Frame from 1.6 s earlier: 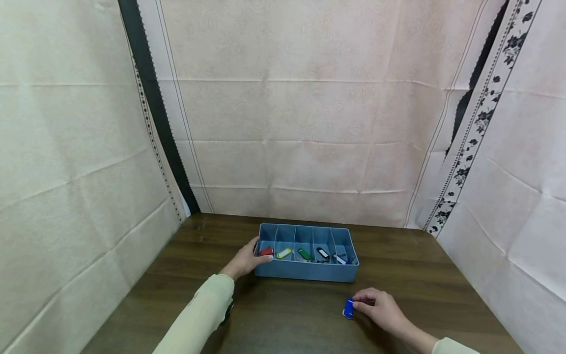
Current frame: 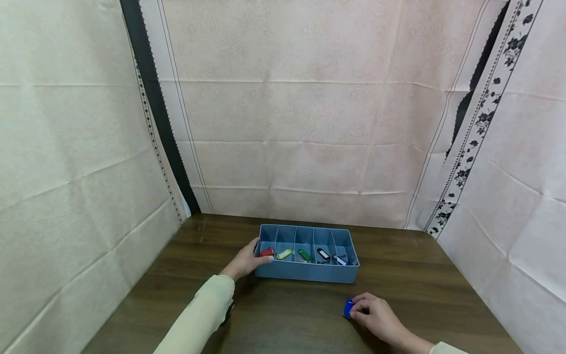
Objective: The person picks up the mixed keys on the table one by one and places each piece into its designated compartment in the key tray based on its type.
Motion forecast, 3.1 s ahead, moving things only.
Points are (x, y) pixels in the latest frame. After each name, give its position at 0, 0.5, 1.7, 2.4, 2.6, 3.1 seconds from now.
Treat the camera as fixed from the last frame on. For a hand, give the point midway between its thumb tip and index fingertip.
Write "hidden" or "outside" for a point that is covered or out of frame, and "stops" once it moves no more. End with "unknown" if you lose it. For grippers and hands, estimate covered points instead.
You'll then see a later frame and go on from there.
blue key tag with ring: (348, 309) (349, 303) (344, 270) (345, 247) stops
right hand: (349, 315) (349, 302) (345, 262) (348, 235) stops

